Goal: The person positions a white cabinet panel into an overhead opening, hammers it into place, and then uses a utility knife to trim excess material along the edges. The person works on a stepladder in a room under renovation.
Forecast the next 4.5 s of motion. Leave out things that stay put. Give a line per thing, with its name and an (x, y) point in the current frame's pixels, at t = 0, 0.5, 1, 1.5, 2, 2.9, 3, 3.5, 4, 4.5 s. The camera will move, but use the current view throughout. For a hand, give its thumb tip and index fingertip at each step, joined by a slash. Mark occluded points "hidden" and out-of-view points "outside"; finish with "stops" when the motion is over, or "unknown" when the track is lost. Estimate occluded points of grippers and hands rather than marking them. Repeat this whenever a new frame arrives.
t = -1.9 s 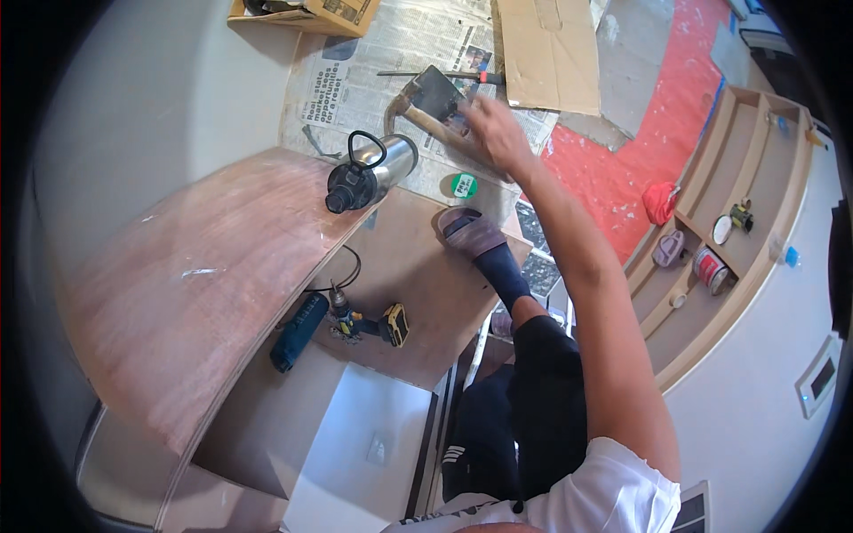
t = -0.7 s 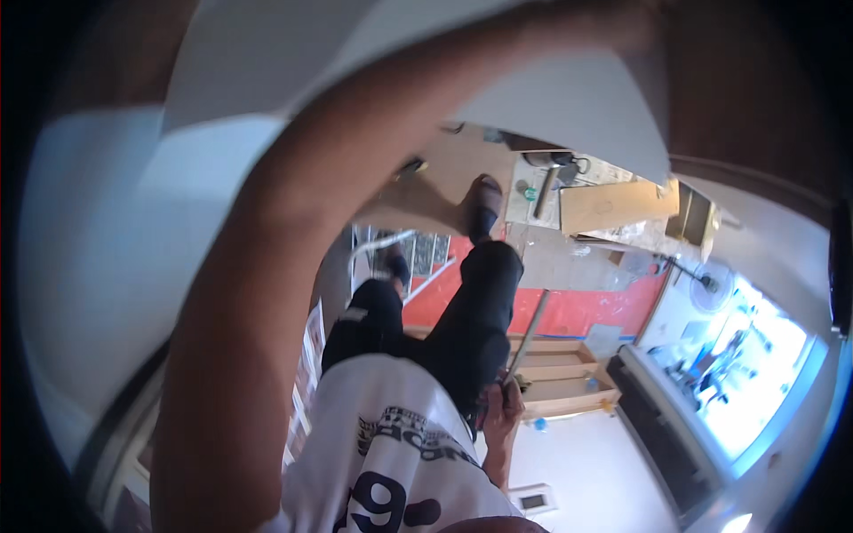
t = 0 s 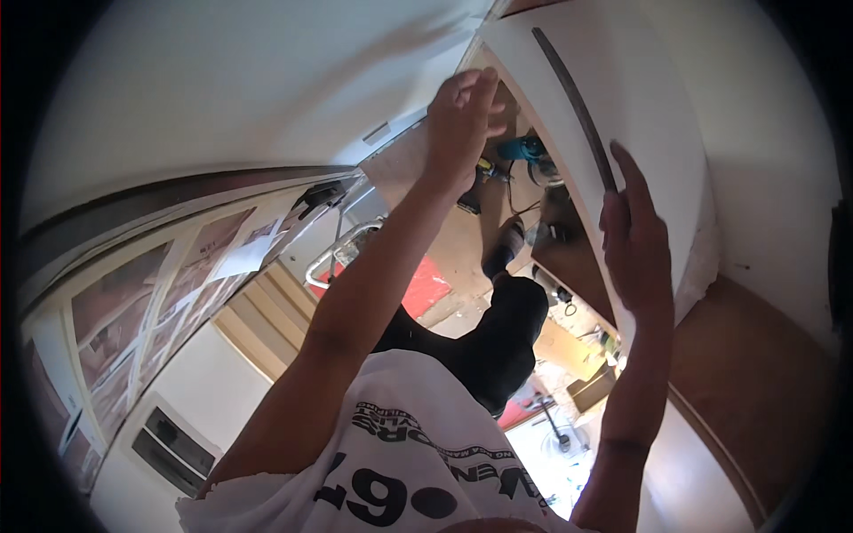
metal file with red and black handle: (602, 163) (589, 98) (579, 66) (555, 64) (577, 45) (567, 41) (567, 45) (567, 56) (550, 58) (573, 77)
left hand: (489, 72)/(479, 74) (523, 50)/(521, 62) (549, 37)/(539, 55) (538, 47)/(529, 53) (501, 54)/(503, 59) (526, 58)/(502, 70) (532, 44)/(513, 60) (555, 52)/(531, 62) (556, 55)/(534, 66) (525, 48)/(490, 40)
right hand: (612, 195)/(609, 153) (596, 119)/(584, 87) (606, 96)/(575, 59) (597, 99)/(559, 61) (634, 83)/(596, 53) (626, 75)/(587, 43) (623, 78)/(585, 44) (621, 92)/(581, 56) (607, 97)/(567, 61) (622, 114)/(591, 78)

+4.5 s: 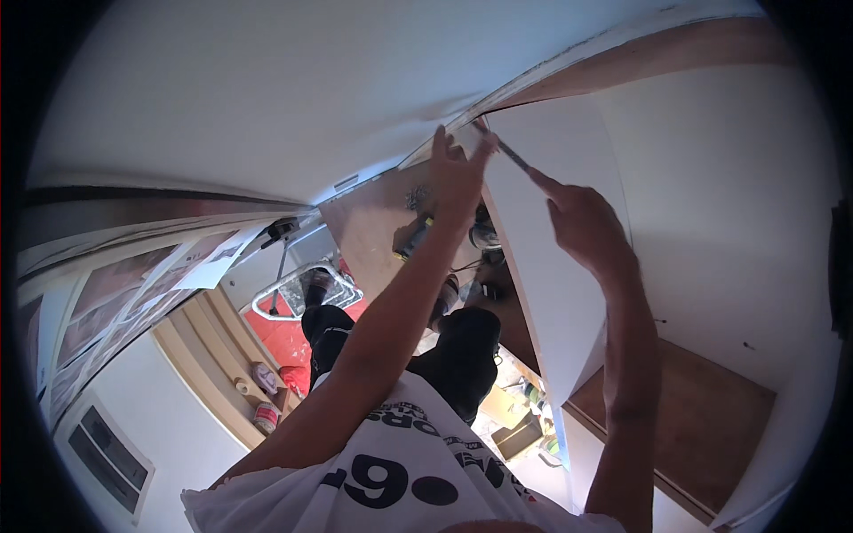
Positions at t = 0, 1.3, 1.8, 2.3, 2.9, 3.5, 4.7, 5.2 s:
metal file with red and black handle: (528, 169) (534, 158) (523, 141) (516, 153) (514, 158) (526, 168) (532, 214) (528, 235)
white laminate edge strip: (469, 137) hidden (466, 140) (474, 146) (478, 154) (478, 152) (484, 193) (492, 214)
left hand: (495, 137)/(467, 123) (478, 121)/(475, 119) (463, 140)/(440, 136) (500, 147)/(493, 152) (519, 159)/(505, 159) (519, 160)/(503, 157) (531, 213)/(510, 201) (531, 233)/(514, 223)
right hand: (561, 201)/(542, 170) (566, 195)/(547, 163) (554, 170)/(527, 145) (555, 183)/(528, 156) (553, 196)/(527, 164) (556, 196)/(532, 162) (565, 251)/(540, 220) (554, 274)/(536, 243)

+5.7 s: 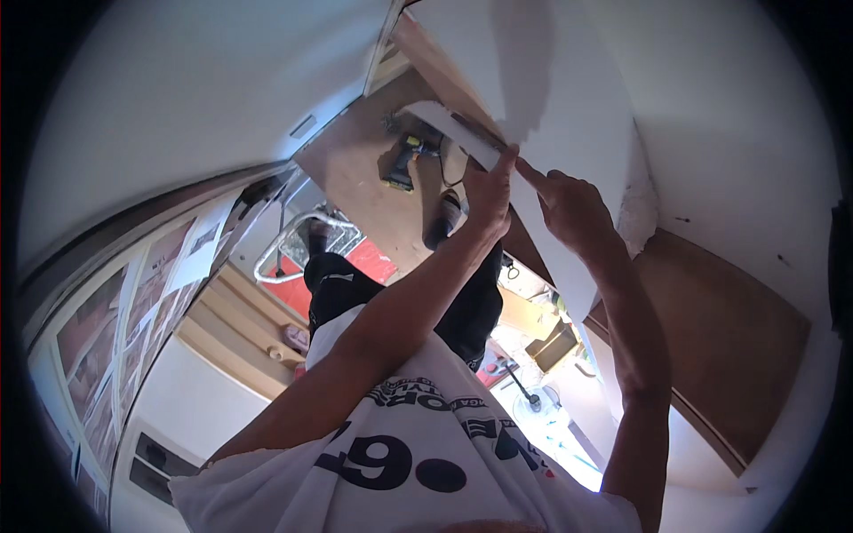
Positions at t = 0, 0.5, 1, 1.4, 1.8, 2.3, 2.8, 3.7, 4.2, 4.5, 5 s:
metal file with red and black handle: (512, 156) (532, 186) (554, 207) (555, 181) (533, 130) (557, 123) (578, 146) (531, 134) (545, 130) (537, 132) (513, 127)
white laminate edge strip: (456, 131) (459, 150) (404, 183) stops
left hand: (518, 155)/(502, 144) (529, 180)/(509, 164) (535, 215)/(516, 193) (460, 165)/(453, 148) unknown
right hand: (551, 198)/(524, 165) (565, 226)/(538, 188) (582, 248)/(562, 210) (570, 211)/(561, 168) (545, 158)/(529, 138) (559, 157)/(554, 126) (594, 184)/(581, 141) (557, 150)/(537, 129) (563, 151)/(542, 121) (555, 152)/(536, 125) (540, 145)/(519, 119)

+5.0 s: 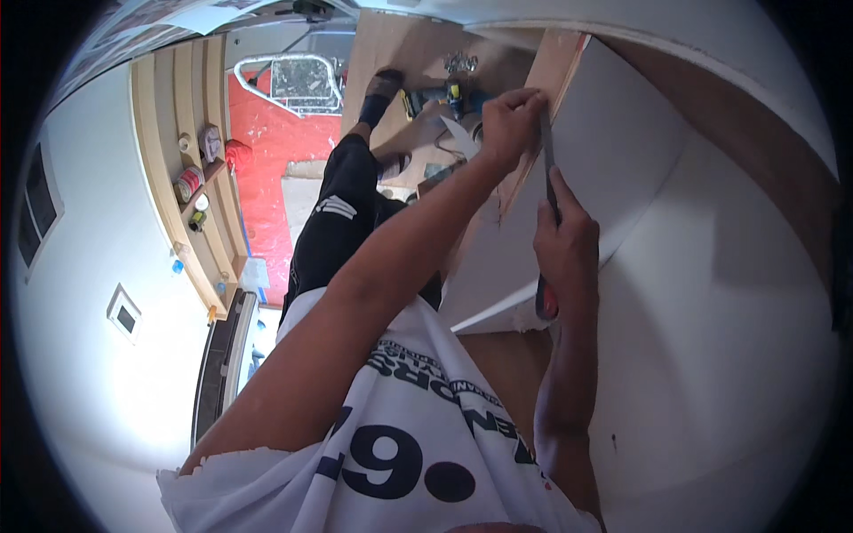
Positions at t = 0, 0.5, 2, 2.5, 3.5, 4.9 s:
metal file with red and black handle: (550, 180) (548, 208) (584, 150) (619, 115) (580, 175) (615, 116)
left hand: (547, 104)/(544, 102) (539, 114)/(538, 109) (562, 52)/(558, 51) (581, 30)/(581, 31) (575, 55)/(561, 46) (561, 21)/(560, 32)
right hand: (553, 210)/(560, 179) (545, 232)/(554, 198) (583, 183)/(589, 151) (616, 136)/(615, 108) (579, 212)/(584, 178) (616, 140)/(618, 105)

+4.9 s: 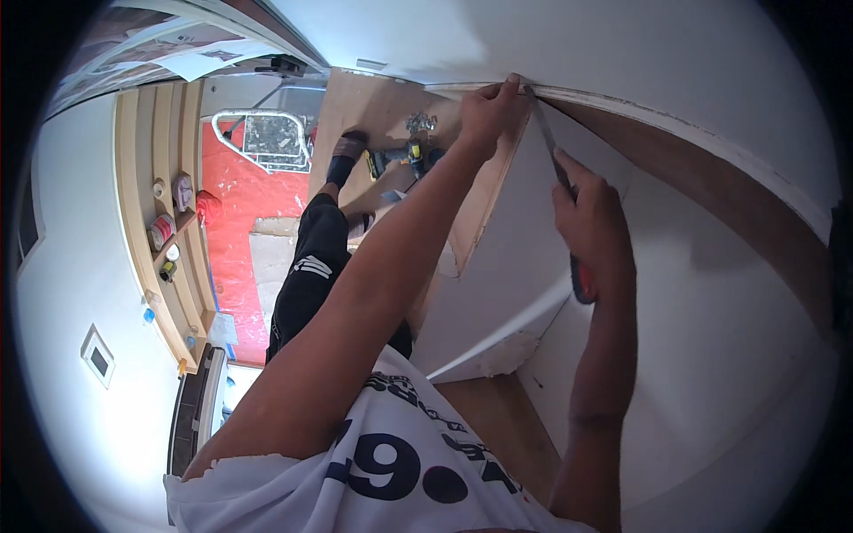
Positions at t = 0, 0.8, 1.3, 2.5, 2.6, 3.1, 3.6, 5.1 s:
metal file with red and black handle: (558, 167) (552, 153) (555, 169) (500, 220) (504, 242) (494, 286) (476, 279) (474, 321)
left hand: (512, 80)/(511, 90) (518, 88)/(517, 93) (517, 97)/(513, 97) (486, 152)/(484, 147) (482, 165)/(475, 159) (481, 210)/(473, 195) (474, 206)/(458, 191) (422, 275)/(408, 262)
right hand: (559, 188)/(561, 156) (564, 171)/(556, 149) (556, 180)/(550, 155) (508, 239)/(508, 213) (509, 255)/(508, 228) (496, 311)/(498, 283) (478, 302)/(480, 272) (474, 340)/(480, 314)

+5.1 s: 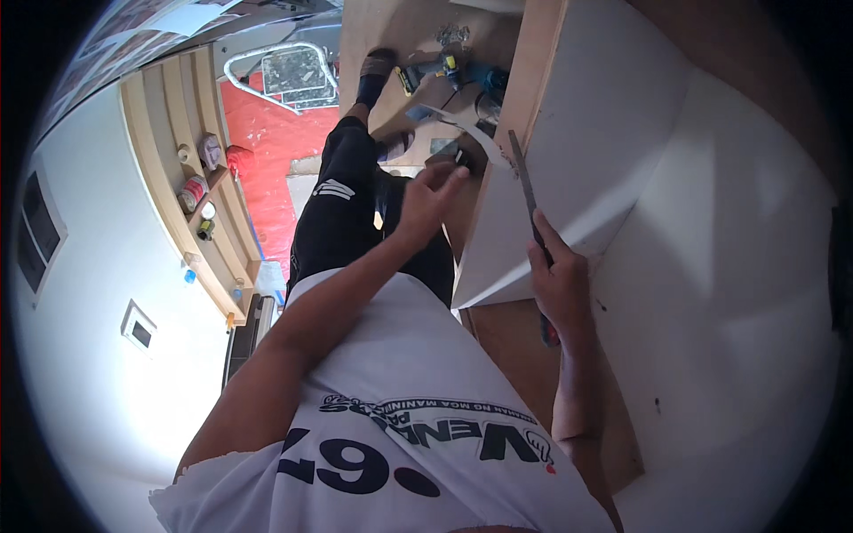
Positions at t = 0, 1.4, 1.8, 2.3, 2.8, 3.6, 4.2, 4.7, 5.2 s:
metal file with red and black handle: (534, 220) (522, 224) (523, 235) (518, 232) (506, 237) (497, 241) (490, 248) (493, 284) (497, 275)
white laminate edge strip: (485, 141) (493, 164) (493, 166) (490, 166) (483, 167) (469, 181) (466, 206) (468, 210) (469, 219)
left hand: (470, 172)/(453, 163) (524, 195)/(509, 184) (523, 224)/(503, 195) (516, 222)/(502, 207) (511, 227)/(497, 207) (500, 232)/(488, 222) (493, 245)/(483, 236) (495, 278)/(481, 256) (491, 274)/(482, 254)
right hand: (537, 241)/(541, 211) (524, 248)/(529, 218) (525, 261)/(531, 230) (516, 263)/(522, 232) (510, 261)/(514, 234) (500, 263)/(503, 236) (490, 279)/(496, 253) (489, 313)/(495, 287) (494, 307)/(498, 284)

